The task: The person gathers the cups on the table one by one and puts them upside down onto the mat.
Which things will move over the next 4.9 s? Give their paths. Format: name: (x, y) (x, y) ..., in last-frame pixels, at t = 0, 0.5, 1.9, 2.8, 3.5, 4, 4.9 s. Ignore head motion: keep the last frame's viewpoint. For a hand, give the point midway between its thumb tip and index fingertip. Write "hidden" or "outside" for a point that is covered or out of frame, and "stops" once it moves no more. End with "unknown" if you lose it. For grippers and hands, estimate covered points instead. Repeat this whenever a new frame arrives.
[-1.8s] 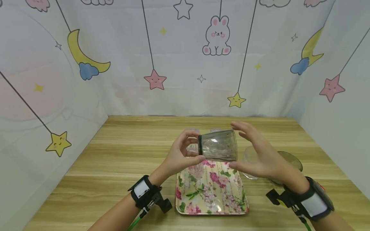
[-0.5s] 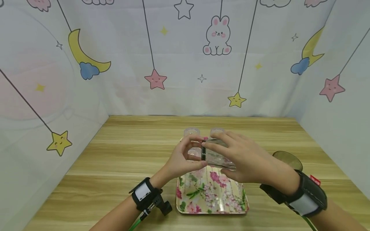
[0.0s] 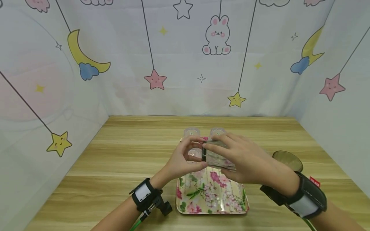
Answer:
left hand: (203, 151) (204, 151) (199, 143) (203, 146) (206, 148) (208, 152) (213, 152)
right hand: (208, 158) (209, 158) (212, 149) (212, 147) (215, 147) (216, 147) (219, 148)

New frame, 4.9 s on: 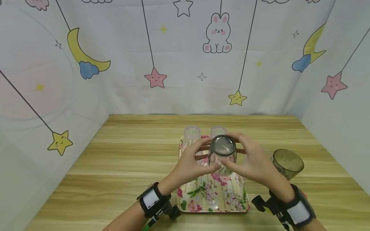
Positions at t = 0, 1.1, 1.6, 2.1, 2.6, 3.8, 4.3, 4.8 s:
left hand: (214, 151) (218, 154) (217, 155) (216, 156) (215, 156) (214, 156) (215, 154) (224, 153)
right hand: (219, 147) (222, 151) (222, 151) (222, 151) (221, 151) (221, 150) (226, 149) (240, 148)

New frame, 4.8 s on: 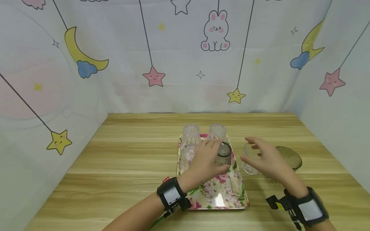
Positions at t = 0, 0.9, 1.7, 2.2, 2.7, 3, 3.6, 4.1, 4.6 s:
clear faceted tumbler: (253, 158) (253, 158) (257, 159) (257, 160) (257, 156) (258, 151) (255, 148) (253, 148) (252, 147)
left hand: (223, 151) (246, 156) (245, 153) (244, 155) (244, 150) (243, 147) (244, 147) (242, 147) (239, 146)
right hand: (238, 146) (254, 152) (255, 150) (253, 152) (255, 148) (258, 143) (257, 140) (256, 140) (253, 144)

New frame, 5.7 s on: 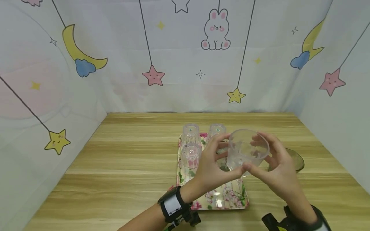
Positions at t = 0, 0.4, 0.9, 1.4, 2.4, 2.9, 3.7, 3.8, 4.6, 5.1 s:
clear faceted tumbler: (246, 151) (242, 151) (236, 150) (232, 150) (232, 149) (231, 147) (226, 145) (226, 145) (228, 147) (226, 149)
left hand: (234, 149) (230, 150) (226, 153) (225, 154) (218, 153) (214, 150) (208, 145) (207, 145) (204, 143) (203, 144)
right hand: (247, 148) (242, 149) (235, 148) (232, 147) (236, 146) (238, 145) (236, 146) (236, 147) (231, 151) (228, 153)

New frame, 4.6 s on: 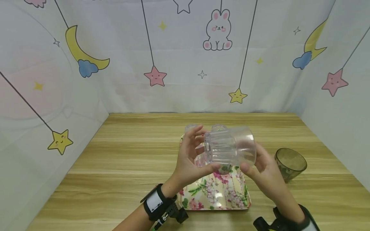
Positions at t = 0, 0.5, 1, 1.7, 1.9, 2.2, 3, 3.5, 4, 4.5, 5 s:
clear faceted tumbler: (230, 147) (228, 149) (227, 149) (227, 150) (228, 152) (229, 154) (225, 154) (224, 154) (221, 152) (219, 150) (222, 148)
right hand: (234, 151) (230, 153) (230, 154) (236, 149) (240, 148) (233, 150) (216, 154) (215, 153) (212, 150) (211, 149) (213, 146)

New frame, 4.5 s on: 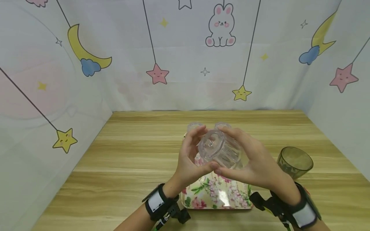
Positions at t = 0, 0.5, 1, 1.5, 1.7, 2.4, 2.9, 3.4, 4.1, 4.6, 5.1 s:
clear faceted tumbler: (221, 150) (224, 148) (226, 145) (225, 145) (225, 145) (223, 146) (224, 146) (221, 147) (215, 149) (210, 154) (206, 160)
left hand: (207, 143) (207, 143) (215, 150) (214, 148) (213, 147) (212, 146) (213, 145) (216, 144) (209, 144) (206, 150) (201, 156)
right hand: (213, 149) (215, 146) (219, 142) (217, 143) (218, 143) (225, 140) (228, 138) (225, 142) (217, 143) (211, 147) (206, 153)

